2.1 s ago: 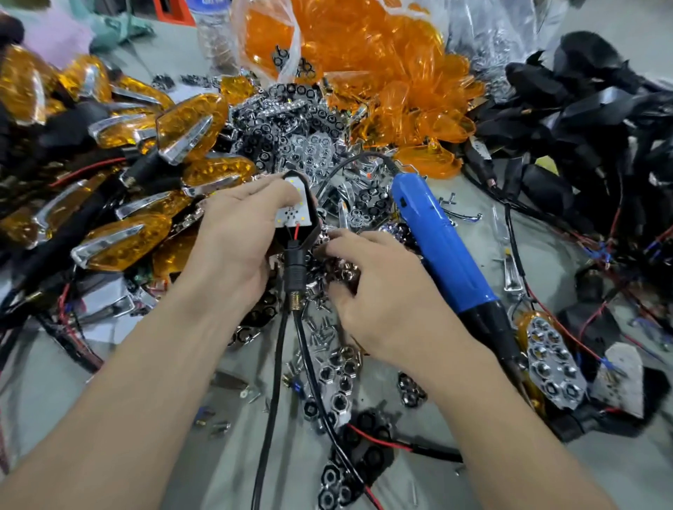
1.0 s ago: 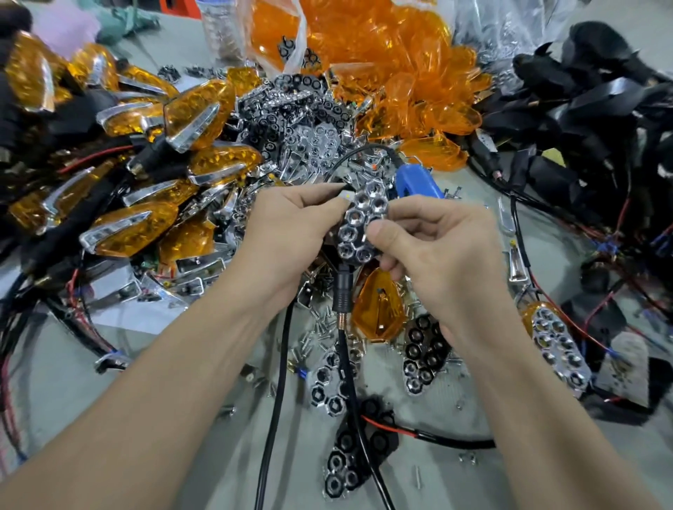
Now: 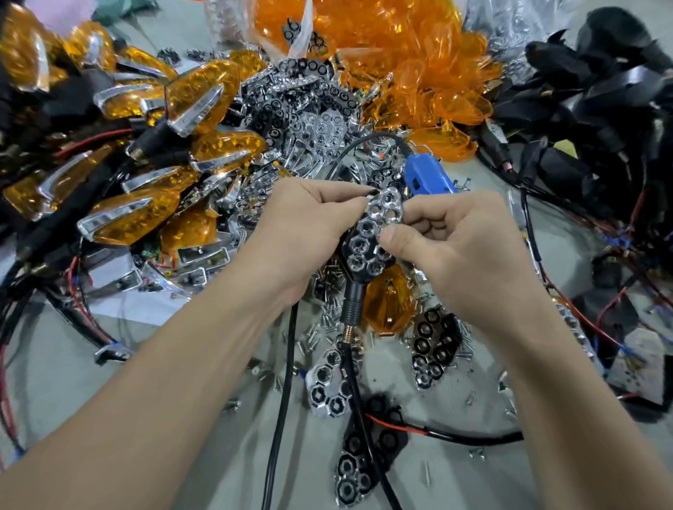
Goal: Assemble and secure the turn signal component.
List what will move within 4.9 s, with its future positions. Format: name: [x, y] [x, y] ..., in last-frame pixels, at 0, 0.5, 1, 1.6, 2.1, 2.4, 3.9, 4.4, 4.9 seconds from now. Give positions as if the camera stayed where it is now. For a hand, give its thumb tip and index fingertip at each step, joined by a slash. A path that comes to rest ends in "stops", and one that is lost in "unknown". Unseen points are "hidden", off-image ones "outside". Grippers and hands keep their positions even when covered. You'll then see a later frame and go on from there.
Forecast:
black turn signal housing with cable: [360, 256] [361, 258] [360, 246] [369, 222] [375, 221] [370, 236] [310, 182] [342, 183] [345, 194]
chrome multi-hole reflector insert: [372, 233] [373, 237] [368, 209] [378, 192] [378, 194] [372, 209] [298, 160] [328, 156] [333, 172]
left hand: [366, 208]/[378, 201] [379, 207]/[385, 199] [367, 202]/[374, 175] [359, 198]/[386, 140] [362, 207]/[381, 138] [355, 213]/[392, 150] [289, 167]/[275, 105] [340, 186]/[326, 119] [331, 161]/[325, 135]
right hand: [378, 232]/[394, 254] [365, 241]/[398, 246] [367, 219]/[388, 240] [390, 201]/[382, 197] [358, 223]/[394, 163] [373, 221]/[381, 199] [335, 268]/[348, 268] [371, 235]/[374, 236] [364, 233]/[370, 249]

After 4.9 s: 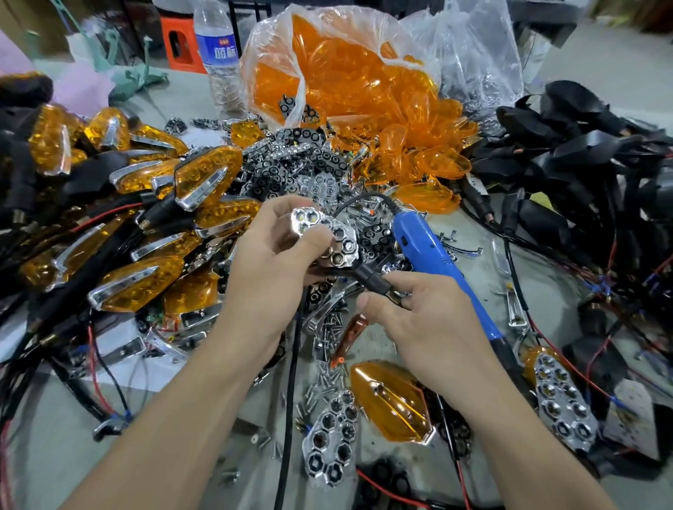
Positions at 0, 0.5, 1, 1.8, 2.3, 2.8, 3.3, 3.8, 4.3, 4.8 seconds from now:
black turn signal housing with cable: [339, 258] [337, 257] [330, 264] [334, 271] [341, 262] [368, 288] [367, 283] [375, 274] [376, 277] [392, 282]
chrome multi-hole reflector insert: [327, 238] [327, 242] [317, 250] [318, 260] [327, 250] [356, 278] [357, 268] [365, 254] [368, 260] [384, 265]
left hand: [324, 228]/[318, 205] [297, 215]/[299, 203] [289, 224]/[298, 218] [293, 229]/[294, 223] [301, 220]/[313, 210] [341, 244]/[351, 229] [335, 234]/[352, 236] [358, 266]/[360, 205] [357, 273]/[371, 216] [378, 264]/[386, 205]
right hand: [358, 293]/[364, 308] [358, 286]/[359, 299] [363, 290]/[370, 305] [360, 295]/[370, 305] [361, 294]/[366, 297] [358, 291]/[370, 319] [365, 286]/[371, 319] [373, 268]/[372, 300] [406, 248]/[363, 325] [427, 247]/[384, 314]

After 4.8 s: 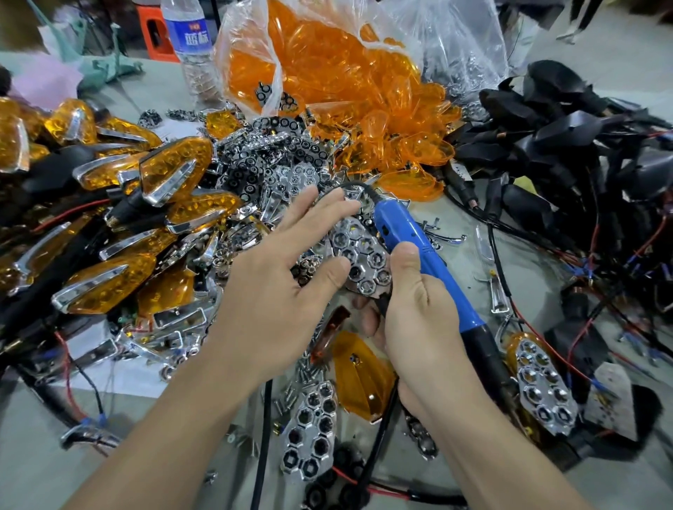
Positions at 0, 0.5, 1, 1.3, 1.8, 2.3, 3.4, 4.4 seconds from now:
black turn signal housing with cable: [368, 273] [363, 276] [358, 276] [357, 275] [362, 265] [362, 274] [354, 276] [350, 268]
chrome multi-hole reflector insert: [360, 257] [354, 259] [349, 261] [347, 257] [356, 246] [354, 258] [348, 259] [341, 251]
left hand: [353, 256]/[358, 194] [360, 306]/[365, 214] [360, 308]/[348, 190] [349, 297]/[347, 183] [361, 292]/[348, 201] [355, 283]/[352, 219] [334, 257]/[332, 223] [310, 224]/[331, 264]
right hand: [402, 236]/[362, 306] [400, 241]/[355, 309] [383, 241]/[368, 307] [374, 233]/[344, 302] [386, 230]/[351, 273] [385, 237]/[361, 298] [367, 248]/[344, 300] [333, 293]/[331, 288]

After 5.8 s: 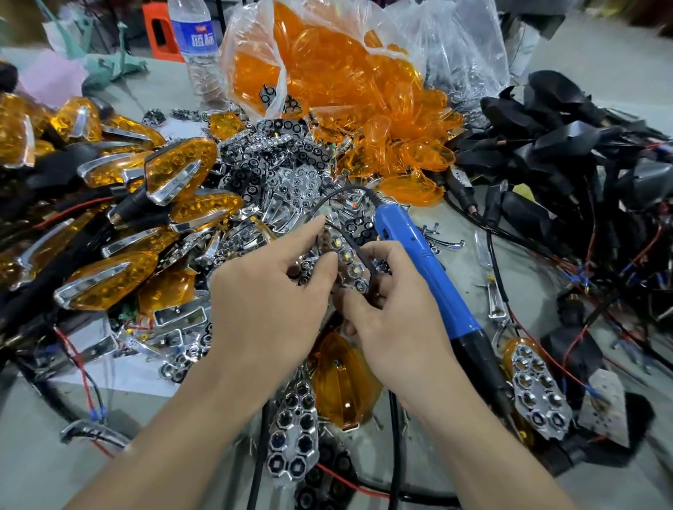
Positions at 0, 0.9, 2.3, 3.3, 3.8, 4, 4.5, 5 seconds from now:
black turn signal housing with cable: [354, 263] [293, 269] [324, 277] [322, 272] [320, 275] [318, 273] [329, 268] [326, 270]
chrome multi-hole reflector insert: [345, 259] [294, 251] [321, 248] hidden hidden hidden [331, 246] hidden
amber lens with chrome strip: [345, 381] [343, 387] [352, 263] [332, 255] [327, 256] [328, 253] [353, 239] [338, 247]
left hand: [333, 251]/[317, 205] [294, 242]/[302, 230] [328, 252]/[344, 240] [309, 247]/[332, 235] [308, 244]/[322, 221] [306, 244]/[323, 220] [315, 239]/[338, 221] [316, 241]/[335, 220]
right hand: [339, 288]/[347, 260] [316, 345]/[342, 336] [365, 259]/[367, 235] [340, 283]/[338, 235] [338, 290]/[337, 236] [337, 292]/[341, 233] [347, 284]/[362, 220] [335, 297]/[342, 234]

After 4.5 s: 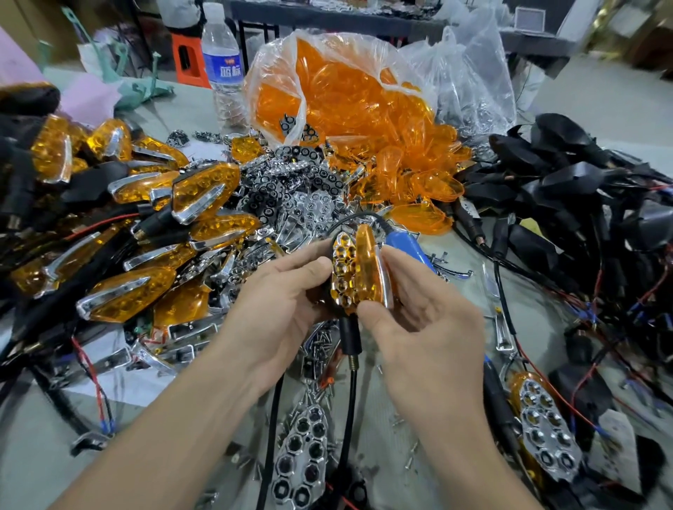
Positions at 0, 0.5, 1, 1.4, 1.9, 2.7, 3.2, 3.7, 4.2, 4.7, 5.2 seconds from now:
black turn signal housing with cable: [341, 292] [338, 294] [340, 298] [337, 290] [340, 293] [351, 287] [353, 285] [371, 271] [378, 284] [347, 243] [379, 261]
amber lens with chrome strip: [369, 268] [354, 275] [357, 279] [350, 285] [361, 285] [346, 269] [347, 271] [360, 288] [361, 294] [336, 252] [383, 277]
left hand: [329, 264]/[351, 247] [330, 266]/[348, 246] [340, 272]/[353, 248] [350, 285]/[360, 254] [347, 289]/[356, 244] [336, 256]/[348, 237] [337, 257]/[351, 230] [357, 263]/[351, 234] [349, 276]/[355, 257] [309, 249]/[325, 241] [372, 293]/[375, 265]
right hand: [357, 309]/[376, 249] [345, 322]/[356, 260] [346, 324]/[357, 263] [329, 321]/[362, 249] [350, 329]/[352, 267] [343, 283]/[346, 264] [344, 302]/[338, 287] [349, 325]/[367, 252] [356, 308]/[360, 278] [380, 284]/[375, 279] [374, 291]/[382, 236]

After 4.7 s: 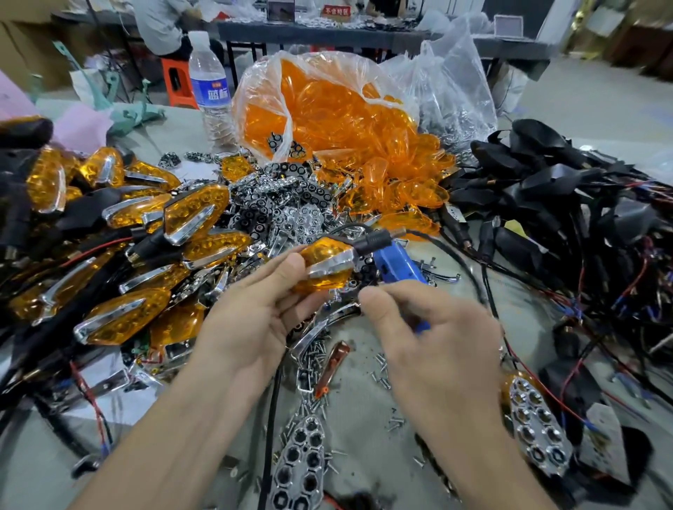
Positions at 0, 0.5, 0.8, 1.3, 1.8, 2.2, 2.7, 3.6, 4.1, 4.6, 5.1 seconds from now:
black turn signal housing with cable: [334, 256] [367, 271] [348, 284] [347, 286] [355, 286] [352, 292] [326, 282] [276, 259] [302, 286] [309, 291] [319, 294]
amber lens with chrome strip: [325, 265] [371, 286] [358, 301] [354, 308] [351, 304] [347, 312] [322, 302] [293, 262] hidden hidden hidden
left hand: [298, 263]/[314, 255] [362, 302]/[363, 276] [359, 282]/[370, 261] [351, 281]/[369, 258] [372, 291]/[375, 252] [366, 292]/[377, 261] [353, 309]/[350, 261] [259, 246]/[296, 255] [285, 263]/[306, 280] [302, 273]/[318, 269] [315, 277]/[322, 259]
right hand: [365, 294]/[361, 289] [364, 300]/[368, 247] [350, 323]/[350, 258] [345, 306]/[350, 259] [356, 304]/[353, 258] [364, 306]/[357, 268] [412, 270]/[405, 282] [368, 290]/[359, 294] [363, 358]/[365, 363] [359, 344]/[361, 358] [360, 325]/[366, 326]

